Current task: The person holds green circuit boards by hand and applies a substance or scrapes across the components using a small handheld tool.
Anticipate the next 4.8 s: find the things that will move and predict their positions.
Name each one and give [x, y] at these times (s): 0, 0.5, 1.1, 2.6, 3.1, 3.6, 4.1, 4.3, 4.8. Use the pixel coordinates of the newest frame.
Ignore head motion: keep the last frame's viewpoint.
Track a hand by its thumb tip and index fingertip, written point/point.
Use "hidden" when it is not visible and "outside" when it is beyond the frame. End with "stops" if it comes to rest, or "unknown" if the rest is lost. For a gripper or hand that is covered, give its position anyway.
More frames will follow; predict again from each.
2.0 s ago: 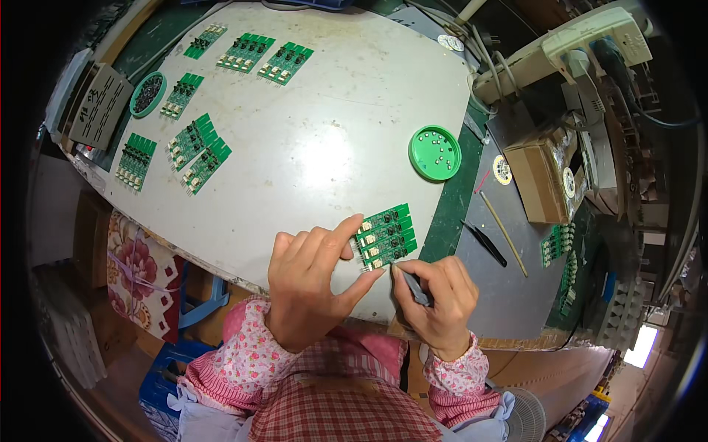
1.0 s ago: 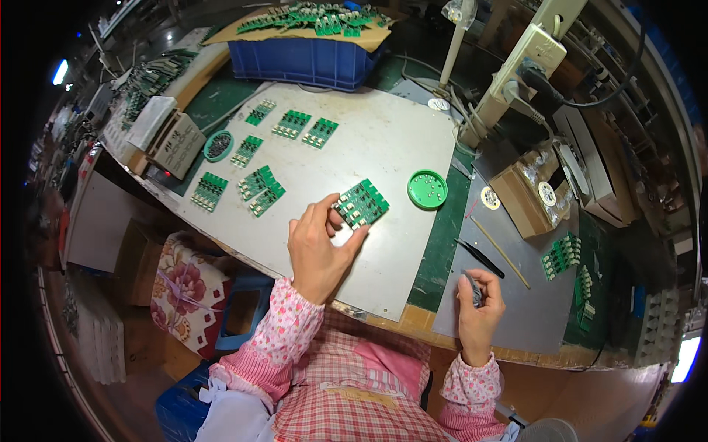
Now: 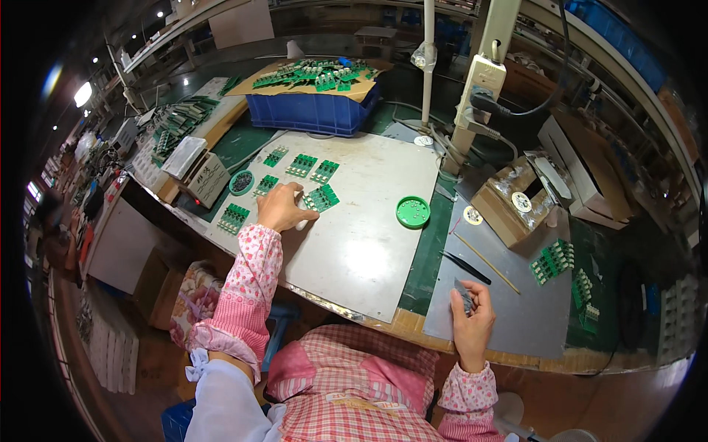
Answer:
green circuit board panel: hidden hidden hidden [474, 312] [476, 308] [447, 303] [362, 280] [351, 281] [366, 281]
green circuit board panel: hidden [594, 315] [594, 315] [575, 313] [584, 315] [501, 319] [475, 308] stops
small gray blade tool: [465, 297] [497, 317] [559, 362] [577, 323] [554, 329] [519, 335] [501, 317] [454, 303] [429, 283]
right hand: [454, 293]/[462, 285] [489, 319]/[502, 307] [554, 358]/[563, 353] [571, 318]/[586, 323] [583, 322]/[583, 325] [504, 329]/[505, 328] [485, 320]/[494, 307] [453, 306]/[453, 296] [425, 287]/[421, 287]

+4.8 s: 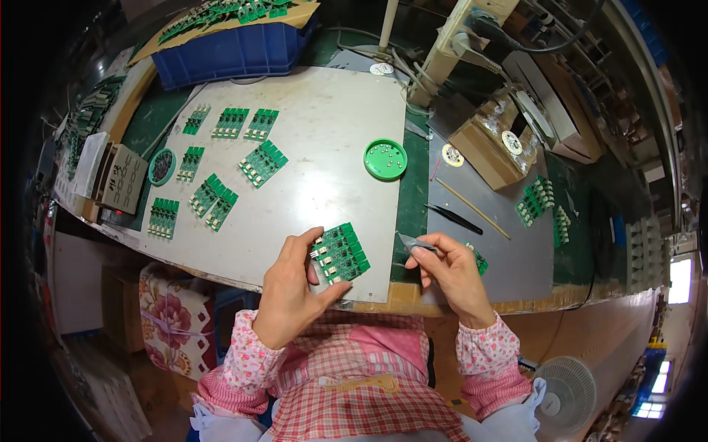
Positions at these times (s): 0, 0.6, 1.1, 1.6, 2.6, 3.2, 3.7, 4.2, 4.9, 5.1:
green circuit board panel: [340, 254] [356, 253] [361, 259] [362, 257] [365, 257] [369, 258] stops
small gray blade tool: [416, 244] [399, 242] [392, 240] [394, 236] [384, 254] [384, 254] [386, 254] [390, 257] [388, 257] [399, 256]
left hand: [342, 293]/[323, 231] [365, 289]/[332, 229] [370, 296]/[340, 239] [376, 297]/[341, 244] [384, 293]/[346, 253] [383, 294]/[350, 257] [384, 294]/[352, 257] [383, 295]/[352, 259] [387, 299]/[353, 261] [387, 299]/[352, 262]
right hand: [413, 251]/[406, 250] [388, 245]/[384, 240] [376, 241]/[379, 238] [377, 238]/[382, 233] [374, 255]/[375, 245] [372, 254]/[375, 245] [374, 254]/[376, 245] [374, 257]/[378, 248] [373, 256]/[377, 248] [382, 256]/[386, 247]

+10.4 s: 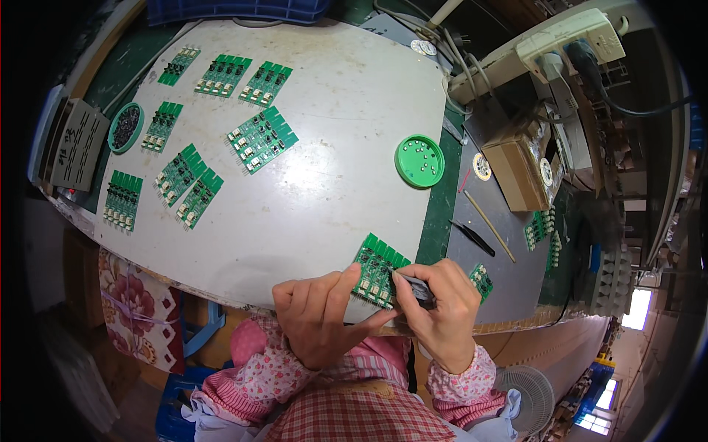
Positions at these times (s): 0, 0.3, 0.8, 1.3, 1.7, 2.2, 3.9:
small gray blade tool: hidden [415, 286] [433, 284] [428, 287] [424, 287] stops

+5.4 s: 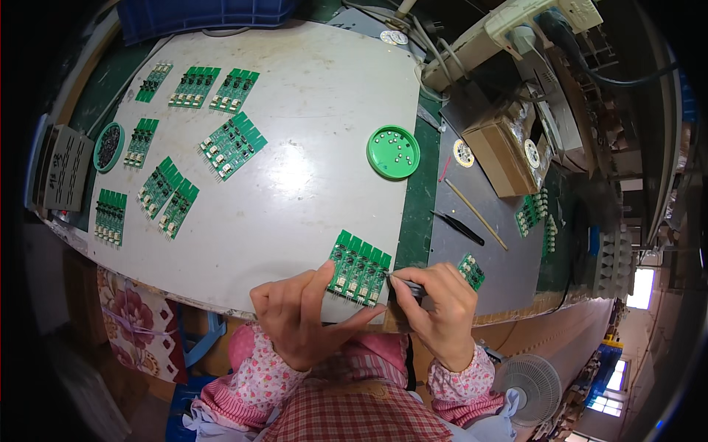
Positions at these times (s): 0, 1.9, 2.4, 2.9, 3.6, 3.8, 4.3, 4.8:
green circuit board panel: [357, 267] hidden [357, 265] [350, 261] [338, 250] [346, 255] [351, 264] [353, 268]
small gray blade tool: [409, 286] [411, 289] [431, 275] [430, 281] [421, 287] [424, 283] [421, 283] [412, 303]
right hand: [396, 282]/[401, 275] [397, 284]/[402, 279] [425, 285]/[434, 264] [431, 289]/[426, 278] [416, 290]/[409, 281] [413, 288]/[407, 278] [410, 287]/[407, 278] [395, 303]/[399, 293]

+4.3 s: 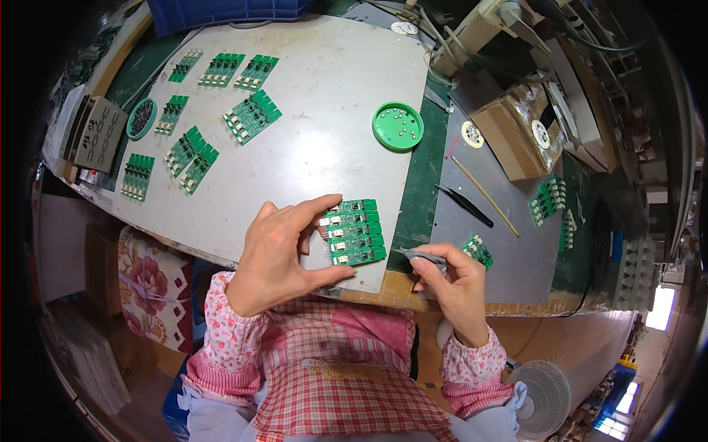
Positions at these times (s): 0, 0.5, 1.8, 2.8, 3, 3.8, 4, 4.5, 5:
small gray blade tool: [424, 259] [412, 278] hidden [401, 261] [398, 261] [403, 264] [411, 264] [403, 273] hidden
left hand: [343, 275]/[337, 198] [345, 281]/[341, 202] [348, 282]/[345, 202] stops
right hand: [412, 261]/[410, 253] [395, 276]/[399, 265] unknown

